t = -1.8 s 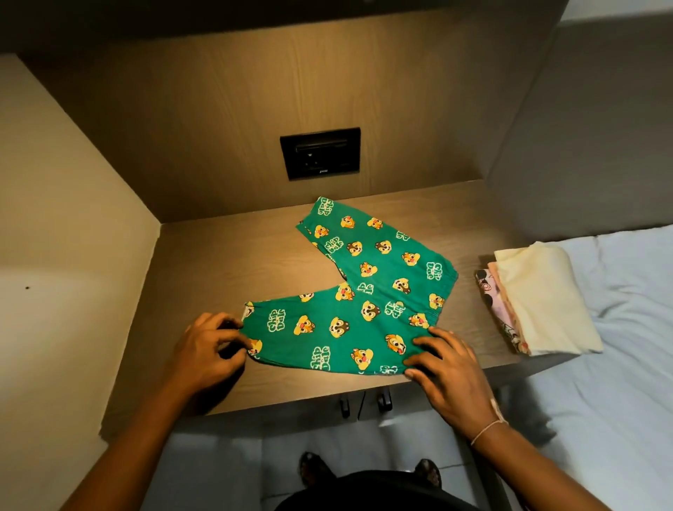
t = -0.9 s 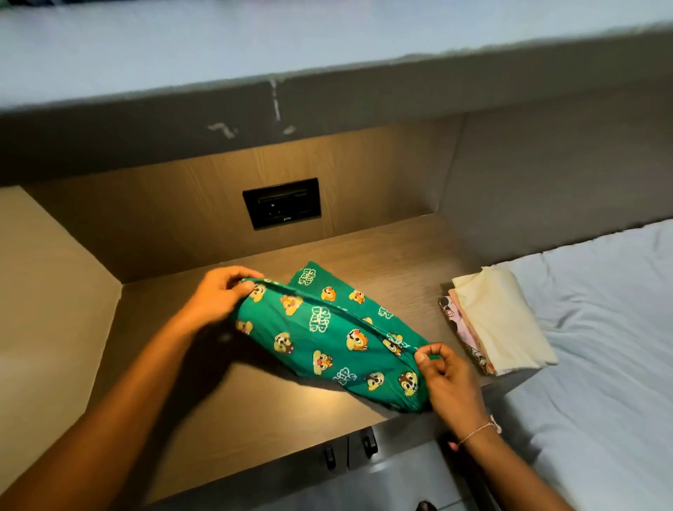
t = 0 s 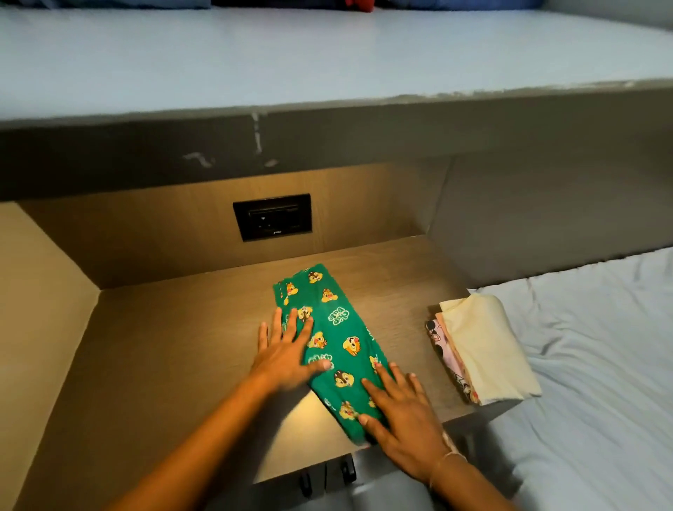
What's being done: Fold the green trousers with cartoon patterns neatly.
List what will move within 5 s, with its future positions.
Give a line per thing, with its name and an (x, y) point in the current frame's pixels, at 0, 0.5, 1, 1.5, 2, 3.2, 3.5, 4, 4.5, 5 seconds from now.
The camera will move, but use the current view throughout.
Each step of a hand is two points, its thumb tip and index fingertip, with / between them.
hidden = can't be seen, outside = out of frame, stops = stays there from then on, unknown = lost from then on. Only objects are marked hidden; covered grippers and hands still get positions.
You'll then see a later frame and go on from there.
green cartoon-print trousers: (333, 348) (324, 354) (332, 376) (332, 358) (364, 356) (492, 343) (483, 335) (390, 343) (319, 370) (321, 367)
stack of folded cream and pink clothes: (484, 349) (484, 349) (484, 349) (484, 349) (484, 349) (484, 349) (476, 388) (390, 402) (328, 430) (330, 423)
left hand: (332, 361)/(309, 315) (323, 471)/(323, 413) (310, 384)/(310, 378) (316, 360)/(289, 357) (350, 369)/(331, 320) (472, 348)/(444, 308) (465, 339)/(438, 317) (369, 349)/(356, 327) (290, 374)/(268, 348) (294, 367)/(278, 348)
right hand: (362, 414)/(362, 374) (361, 464)/(345, 408) (359, 371)/(361, 359) (344, 354)/(361, 337) (389, 356)/(391, 332) (508, 338)/(521, 312) (495, 338)/(503, 319) (395, 344)/(397, 323) (331, 357)/(344, 323) (325, 352)/(335, 320)

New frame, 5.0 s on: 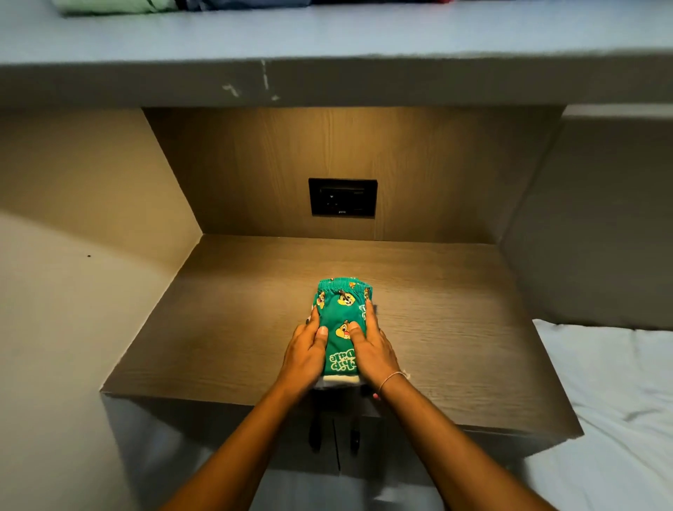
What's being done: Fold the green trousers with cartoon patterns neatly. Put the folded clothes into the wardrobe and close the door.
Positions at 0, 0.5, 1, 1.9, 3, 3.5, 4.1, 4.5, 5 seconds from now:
green cartoon-print trousers: (343, 327) outside hidden outside hidden hidden hidden hidden hidden
stack of folded cream and pink clothes: (341, 379) outside hidden outside hidden hidden hidden hidden hidden
left hand: (323, 325)/(316, 307) (339, 351)/(335, 254) unknown
right hand: (353, 319)/(370, 297) (464, 373)/(538, 255) unknown

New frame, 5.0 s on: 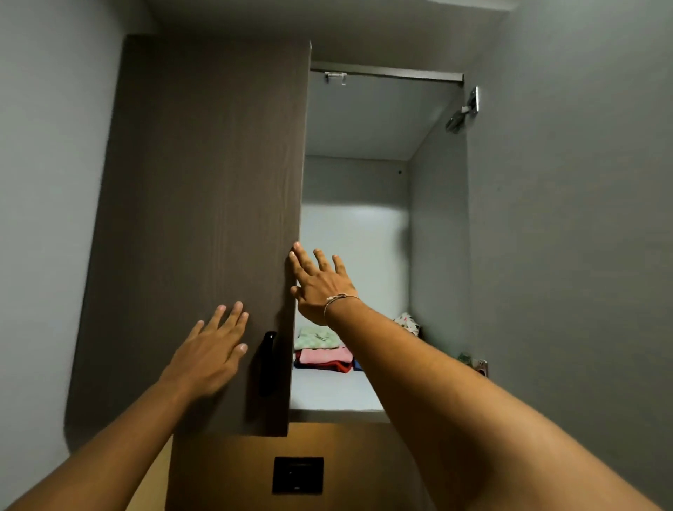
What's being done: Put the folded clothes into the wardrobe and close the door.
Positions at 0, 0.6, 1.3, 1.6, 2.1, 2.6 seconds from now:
brown wardrobe door with black handle: (195, 237) (198, 237) (249, 205) stops
brown wardrobe door with black handle: (573, 232) (573, 232) (589, 245) (557, 246) (396, 229) (389, 239)
left hand: (244, 340)/(241, 306) (250, 329)/(254, 299) outside outside (313, 274)/(318, 237) (254, 339)/(245, 306)
right hand: (294, 285)/(293, 251) (337, 320)/(340, 289) outside outside (369, 339)/(370, 301) (356, 346)/(353, 301)

